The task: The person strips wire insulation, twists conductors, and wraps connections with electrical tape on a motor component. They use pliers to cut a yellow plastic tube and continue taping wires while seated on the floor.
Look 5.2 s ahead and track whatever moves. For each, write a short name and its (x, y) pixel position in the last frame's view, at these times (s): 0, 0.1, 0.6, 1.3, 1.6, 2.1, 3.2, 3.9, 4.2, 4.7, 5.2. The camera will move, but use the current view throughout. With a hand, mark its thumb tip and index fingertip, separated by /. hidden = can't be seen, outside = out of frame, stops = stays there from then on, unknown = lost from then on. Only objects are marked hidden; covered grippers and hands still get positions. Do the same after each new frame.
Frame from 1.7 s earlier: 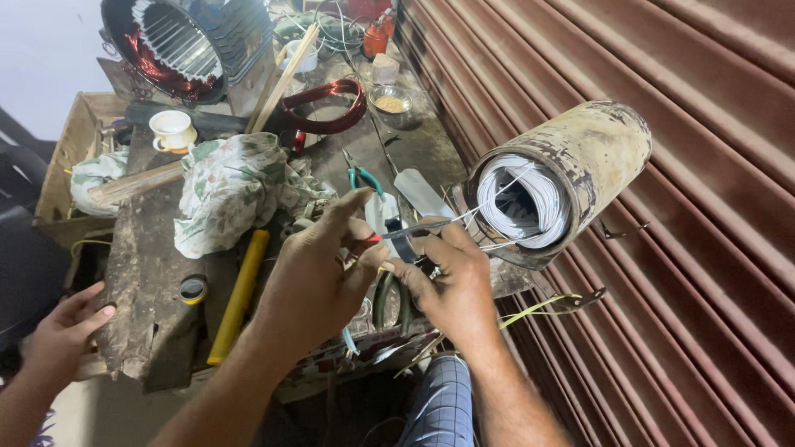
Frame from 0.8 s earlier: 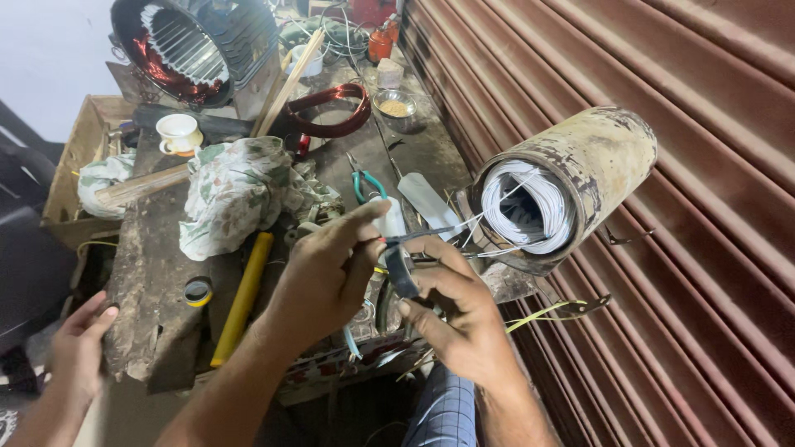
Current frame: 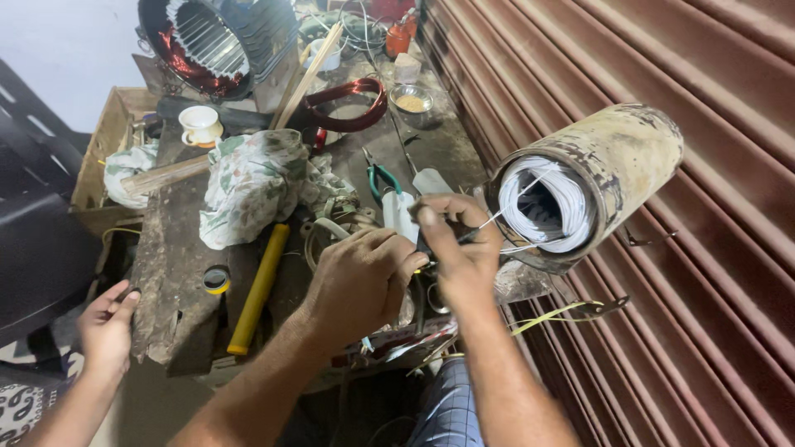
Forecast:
black electrical tape roll: (424, 221) (426, 239) (438, 278) (434, 272) (433, 269) (414, 226) (440, 280) (432, 252) (448, 269) (434, 255) (444, 260)
left hand: (415, 259)/(397, 266) (415, 253)/(398, 263) (399, 243)/(410, 235) (406, 252)/(399, 248) (402, 247)/(401, 244) (409, 260)/(403, 253) (409, 259)/(416, 242) (405, 275)/(423, 259) (431, 262)/(424, 262) (403, 269)/(415, 249) (424, 259)/(427, 250)
right hand: (425, 213)/(423, 205) (435, 228)/(417, 223) (439, 253)/(429, 242) (415, 217)/(410, 204) (439, 251)/(426, 238) (421, 254)/(431, 226) (444, 259)/(434, 251) (436, 222)/(425, 215) (456, 265)/(445, 245) (462, 287)/(446, 271) (453, 242)/(430, 228)

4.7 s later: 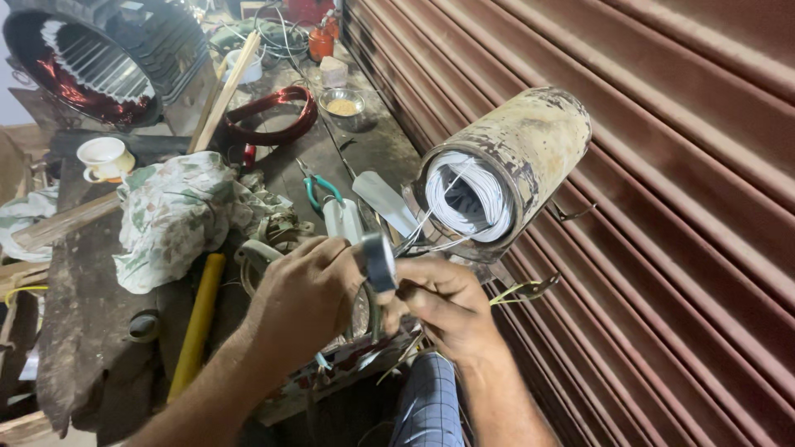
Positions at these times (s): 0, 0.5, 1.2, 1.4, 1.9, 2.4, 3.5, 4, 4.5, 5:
black electrical tape roll: (379, 262) (390, 265) (386, 255) (383, 221) (393, 267) (374, 234) (381, 243) (394, 255) (394, 221) (404, 247)
spliced motor lead wires: (396, 252) (386, 248) (385, 254) (381, 262) (378, 246) (375, 256) (374, 250) (371, 232) (381, 242) (378, 228)
left hand: (352, 281)/(360, 259) (368, 269)/(371, 259) (348, 276)/(364, 260) (344, 288)/(365, 256) (353, 255)/(361, 241) (346, 274)/(359, 246) (347, 266)/(360, 239) (367, 245)/(361, 246) (355, 256)/(372, 243) (378, 238)/(380, 227)
right hand: (411, 290)/(394, 276) (396, 246)/(372, 235) (401, 275)/(393, 240) (383, 235)/(392, 201) (397, 252)/(384, 238) (386, 258)/(384, 234) (403, 259)/(389, 232) (400, 236)/(383, 226) (411, 240)/(399, 211) (413, 227)/(392, 220)

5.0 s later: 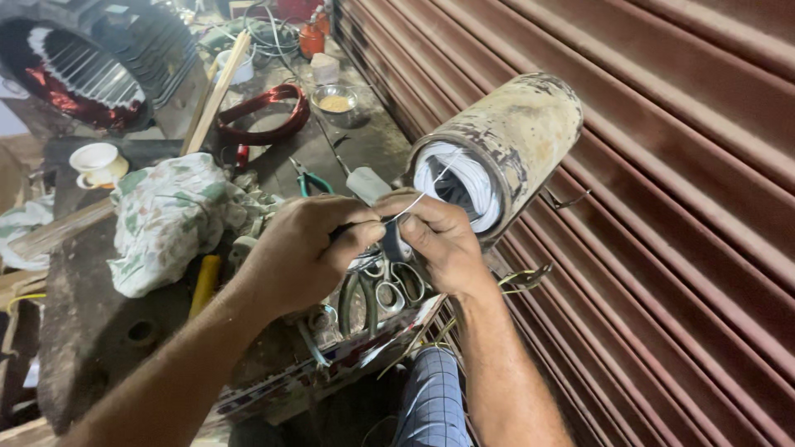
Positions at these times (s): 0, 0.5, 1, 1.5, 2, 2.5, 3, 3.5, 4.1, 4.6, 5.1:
black electrical tape roll: (397, 241) (378, 200) (381, 220) (385, 210) (373, 203) (409, 232) (416, 240) (392, 227) (420, 240) (402, 229) (394, 225)
left hand: (371, 233)/(372, 222) (367, 239)/(375, 230) (373, 235)/(370, 228) (365, 234)/(363, 243) (385, 266)/(378, 216) (383, 232)/(372, 184) (404, 232)/(410, 219) (386, 221)/(411, 240) (400, 244)/(411, 221) (397, 233)/(428, 244) (393, 246)/(389, 195)
right hand: (405, 221)/(385, 214) (414, 208)/(403, 199) (389, 219)/(380, 211) (375, 239)/(390, 199) (364, 185)/(394, 166) (399, 205)/(393, 204) (414, 212)/(401, 209) (415, 237)/(411, 214) (424, 221)/(408, 209) (433, 230)/(420, 212) (404, 221)/(419, 216)

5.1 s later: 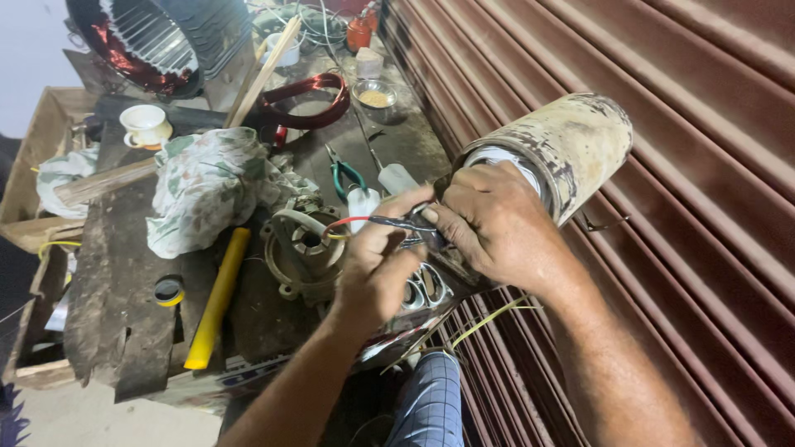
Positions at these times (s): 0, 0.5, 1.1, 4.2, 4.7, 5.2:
black electrical tape roll: (425, 223) (417, 235) hidden (487, 209) (431, 242) (426, 253)
spliced motor lead wires: (404, 223) (398, 218) (449, 213) hidden (428, 236) (436, 240)
left hand: (420, 244)/(424, 193) (406, 233)/(416, 180) (455, 230)/(460, 191) (474, 219)/(488, 229) (431, 265)/(446, 218) (421, 246)/(440, 250)
right hand: (437, 220)/(452, 218) (450, 242)/(438, 219) (469, 202)/(487, 203) unknown

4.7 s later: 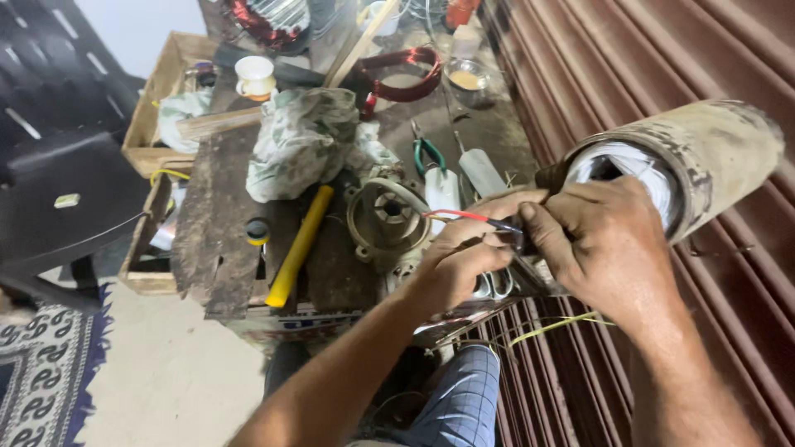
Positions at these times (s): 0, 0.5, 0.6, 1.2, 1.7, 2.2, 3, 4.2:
black electrical tape roll: (512, 232) (500, 242) (496, 227) (487, 256) (469, 245) (482, 228) (506, 233) (502, 225)
spliced motor lead wires: (508, 226) (518, 231) (532, 235) (488, 230) (497, 240) (482, 241) (525, 233) (521, 242)
left hand: (508, 255)/(532, 210) (496, 234)/(515, 243) (484, 222)/(505, 238) (481, 249)/(492, 228) (466, 247)/(486, 266) (473, 261)/(491, 206) (485, 221)/(506, 241) (479, 222)/(502, 223)
right hand: (534, 215)/(555, 228) (553, 244)/(530, 226) (538, 250)/(529, 224) (510, 242)/(506, 231) (504, 267)/(506, 236) (491, 233)/(512, 239) (532, 259)/(535, 228) (517, 253)/(533, 229)

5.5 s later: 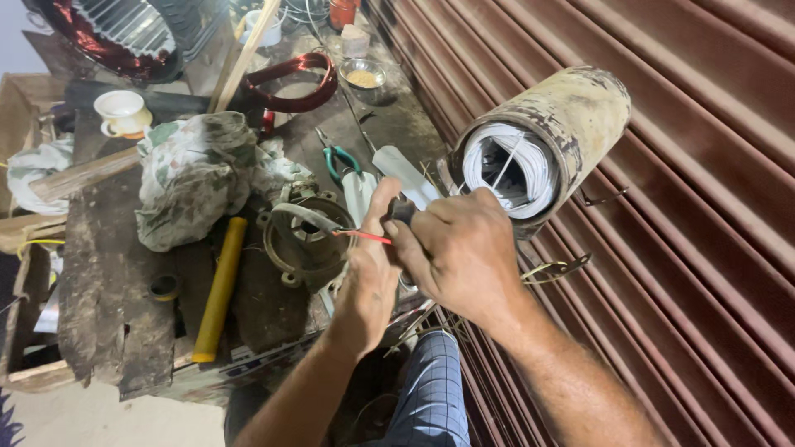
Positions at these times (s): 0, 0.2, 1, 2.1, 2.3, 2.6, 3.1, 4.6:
black electrical tape roll: (401, 214) (405, 269) (400, 220) (361, 232) (373, 215) (378, 252) (378, 284) (431, 244)
spliced motor lead wires: (394, 243) (391, 252) (391, 249) (406, 234) (402, 237) (401, 234) (401, 236) (410, 233)
left hand: (357, 248)/(393, 193) (395, 265)/(412, 238) (402, 281)/(392, 199) (360, 263)/(341, 211) (360, 227)/(344, 193) (365, 232)/(368, 216) (363, 247)/(373, 236) (324, 258)/(311, 223)
right hand: (397, 236)/(427, 248) (402, 249)/(417, 246) (392, 243)/(420, 246) (485, 220)/(498, 219) (426, 228)/(430, 214) (381, 245)/(379, 202) (382, 270)/(374, 266) (420, 237)/(425, 229)

